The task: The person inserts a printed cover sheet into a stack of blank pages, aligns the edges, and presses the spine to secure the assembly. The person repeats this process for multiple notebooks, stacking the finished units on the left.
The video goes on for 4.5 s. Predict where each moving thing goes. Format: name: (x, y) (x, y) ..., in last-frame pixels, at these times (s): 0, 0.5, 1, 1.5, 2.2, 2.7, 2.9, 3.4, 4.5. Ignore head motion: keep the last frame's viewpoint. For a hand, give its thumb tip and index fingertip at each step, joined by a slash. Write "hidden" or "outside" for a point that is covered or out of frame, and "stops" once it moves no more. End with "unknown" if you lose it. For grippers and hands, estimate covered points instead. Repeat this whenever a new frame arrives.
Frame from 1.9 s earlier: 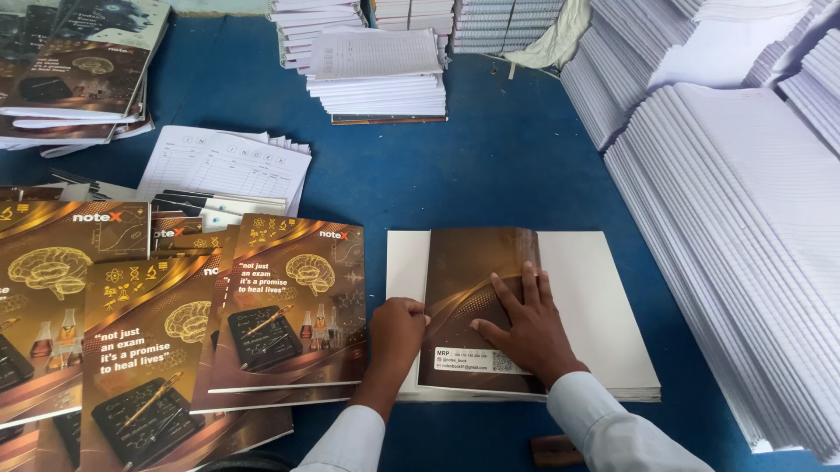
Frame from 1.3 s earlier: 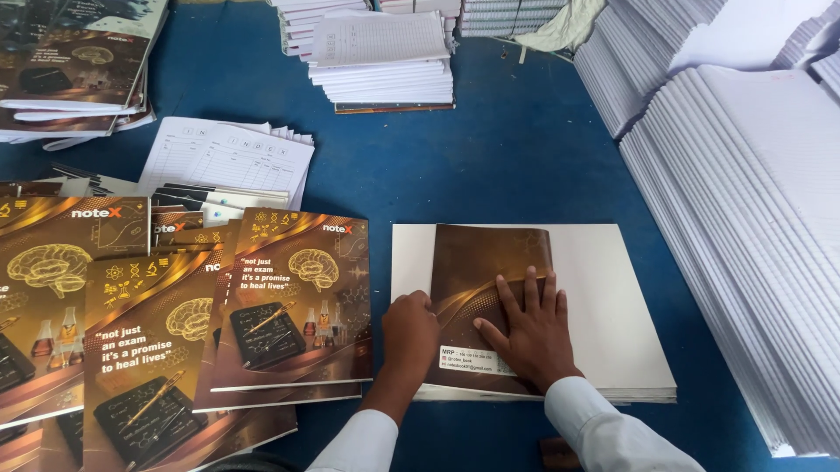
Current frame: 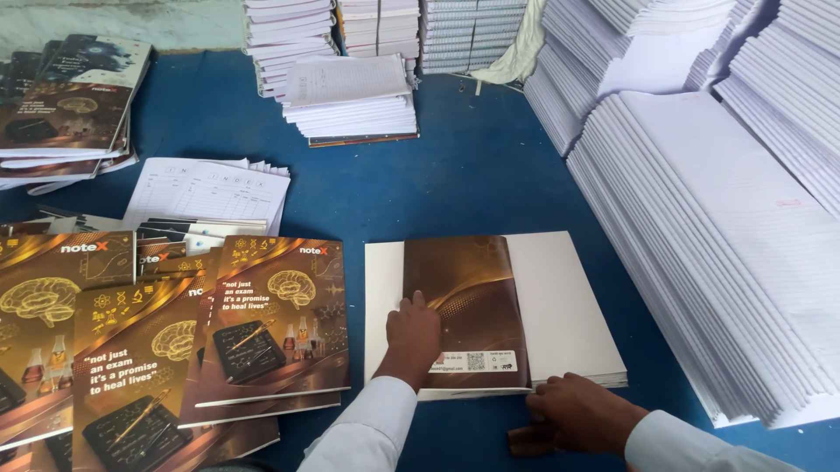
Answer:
brown printed cover sheet: (462, 312) (460, 310) (459, 309) (459, 307) (459, 308) (460, 311) (461, 311) (464, 309) (417, 244)
wooden creasing block: (551, 438) (529, 357) (518, 331) (502, 259) (508, 280) (526, 382) (528, 400) (541, 420) (541, 420)
left hand: (438, 358)/(426, 324) (442, 320)/(450, 299) (448, 381)/(448, 297) (446, 382)/(448, 301) (446, 379)/(447, 299) (447, 384)/(450, 303) (449, 385)/(452, 304) (453, 383)/(454, 305) (424, 299)/(403, 279)
right hand: (552, 446)/(541, 424) (531, 364)/(504, 340) (522, 342)/(501, 317) (507, 266)/(495, 244) (508, 282)/(491, 264) (533, 388)/(501, 376) (536, 412)/(511, 394) (519, 344)/(534, 326) (528, 291)/(499, 323)

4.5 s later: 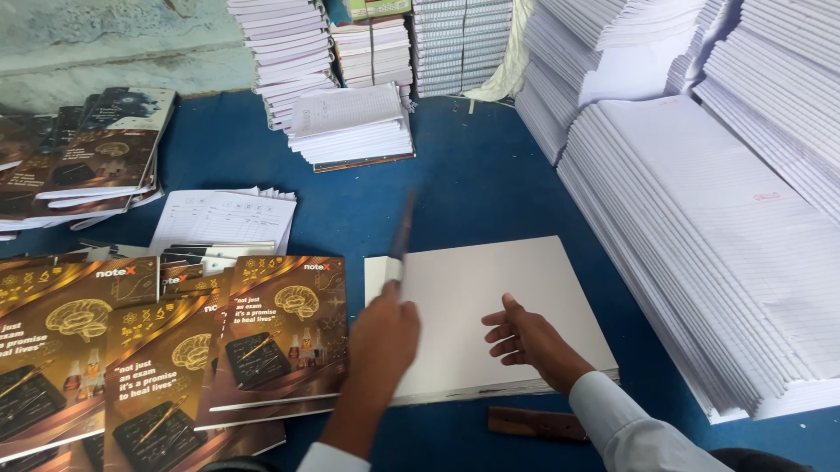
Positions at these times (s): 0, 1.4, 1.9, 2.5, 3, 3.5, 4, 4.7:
brown printed cover sheet: (402, 256) (283, 325) stops
brown printed cover sheet: (479, 316) (474, 315) (471, 312) (476, 320) (474, 309) (452, 302) (445, 307) (436, 312)
left hand: (406, 306)/(389, 290) (322, 327)/(320, 314) (362, 331)/(351, 327) (370, 344)/(363, 330) (389, 329)/(385, 308) (389, 333)/(385, 319) (387, 332)/(387, 318) (393, 326)/(387, 321)
right hand: (508, 295)/(485, 328) (506, 333)/(547, 317) (515, 321)/(548, 316) (590, 300)/(607, 298) (552, 271)/(554, 276) (460, 299)/(448, 276) (437, 315)/(456, 262) (423, 320)/(445, 274)

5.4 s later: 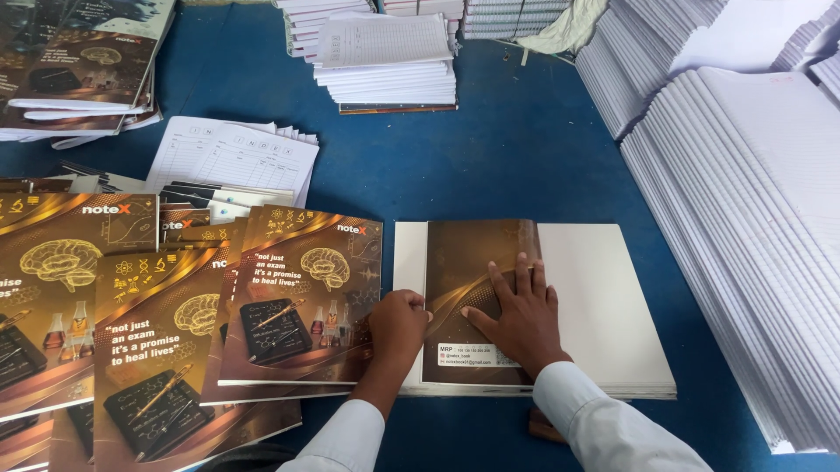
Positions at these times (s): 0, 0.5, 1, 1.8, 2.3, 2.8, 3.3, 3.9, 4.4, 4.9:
wooden creasing block: (547, 427) (547, 427) (547, 427) (554, 399) (547, 351) (542, 260) (538, 234) (556, 349) (567, 438) (574, 438)
left hand: (430, 313)/(423, 303) (434, 304)/(438, 296) (466, 348)/(452, 320) (465, 331)/(484, 295) (484, 375)/(482, 292) (483, 372)/(482, 291) (480, 373)/(479, 292) (487, 373)/(485, 291) (484, 373)/(482, 294) (489, 357)/(491, 300)
right hand: (465, 311)/(493, 264) (463, 310)/(493, 266) (506, 289)/(507, 283) (571, 416)/(568, 398) (565, 357)/(539, 331) (555, 266)/(541, 244) (548, 237)/(541, 214) (568, 356)/(547, 332) (574, 432)/(565, 432) (548, 334)/(546, 340)

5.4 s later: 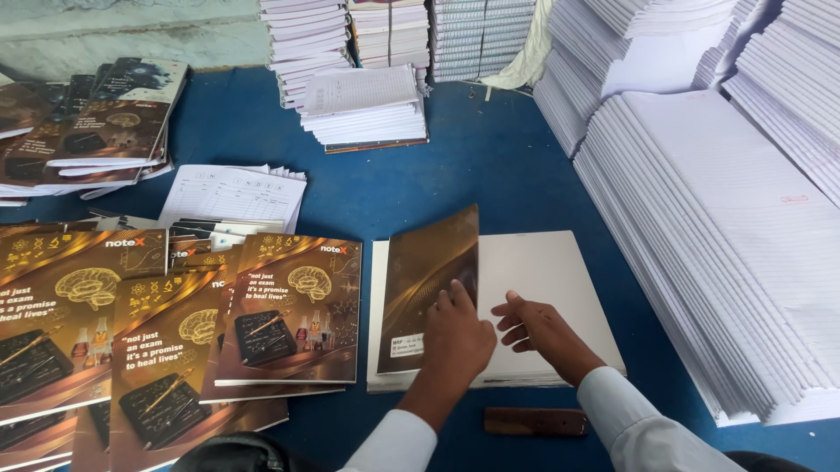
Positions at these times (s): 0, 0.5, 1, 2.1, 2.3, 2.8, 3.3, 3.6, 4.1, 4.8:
brown printed cover sheet: (428, 288) (360, 270) (291, 299) (294, 309) stops
brown printed cover sheet: (525, 282) (525, 282) (525, 282) (469, 304) (469, 301) (476, 303) (487, 300) (482, 296) (458, 281) (447, 296)
left hand: (483, 321)/(450, 278) (351, 297)/(324, 261) (242, 321)/(225, 307) (369, 304)/(357, 301) (372, 303)/(366, 302) (381, 308)/(382, 303) (395, 310)/(394, 304) (400, 310)/(394, 298) (396, 313)/(395, 294) (400, 311)/(398, 305)
right hand: (511, 294)/(495, 320) (569, 321)/(608, 322) (566, 327)/(602, 327) (530, 314)/(560, 343) (540, 310)/(563, 338) (587, 299)/(615, 300) (581, 256)/(584, 264) (509, 269)/(505, 268) (459, 288)/(467, 253) (433, 311)/(461, 259)

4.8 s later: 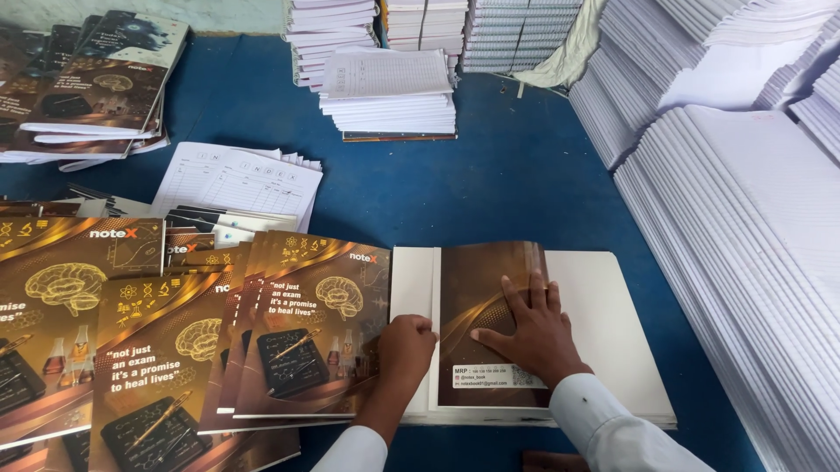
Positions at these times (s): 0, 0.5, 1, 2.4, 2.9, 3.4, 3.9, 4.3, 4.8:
wooden creasing block: (558, 462) (558, 462) (558, 462) (558, 462) (555, 467) (546, 389) (546, 314) (540, 261) (545, 304)
left hand: (434, 333)/(430, 325) (438, 334)/(433, 327) (436, 333)/(432, 324) (471, 387)/(460, 332) (470, 354)/(492, 320) (470, 371)/(488, 324) (477, 362)/(489, 319) (477, 372)/(488, 319) (473, 371)/(490, 322)
right hand: (472, 337)/(504, 279) (465, 337)/(498, 282) (463, 338)/(496, 286) (539, 381)/(550, 380) outside/(573, 464) (555, 398)/(540, 366) (552, 317)/(543, 289) (542, 263)/(542, 239) (548, 303)/(540, 284)

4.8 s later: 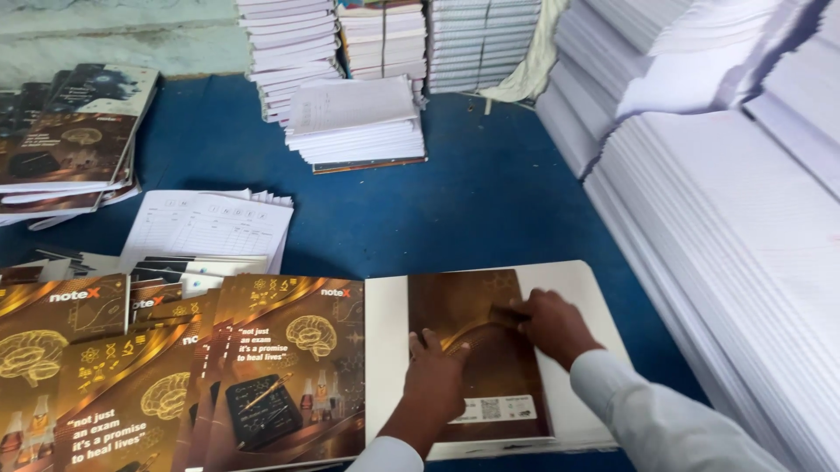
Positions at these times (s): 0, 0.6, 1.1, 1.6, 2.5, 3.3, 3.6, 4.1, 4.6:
brown printed cover sheet: (474, 354) (473, 359) (471, 356) (460, 356) (342, 342) (285, 370) stops
brown printed cover sheet: (571, 282) (571, 282) (571, 282) (571, 282) (571, 282) (571, 282) (505, 369) (490, 364) (519, 373)
wooden creasing block: (521, 321) (542, 448) hidden hidden outside stops
left hand: (449, 399)/(464, 346) (451, 392)/(466, 350) (446, 393)/(464, 348) (545, 437)/(493, 368) (331, 390)/(291, 335) (359, 373)/(335, 348) (372, 366)/(344, 353) (371, 366)/(367, 354) (392, 372)/(381, 360)
right hand: (521, 322)/(512, 302) (546, 460)/(532, 438) (530, 417)/(542, 403) (523, 370)/(521, 369) (527, 373)/(535, 373) (522, 392)/(570, 358) (519, 394)/(567, 358) (566, 362)/(609, 349) (645, 332)/(646, 328)

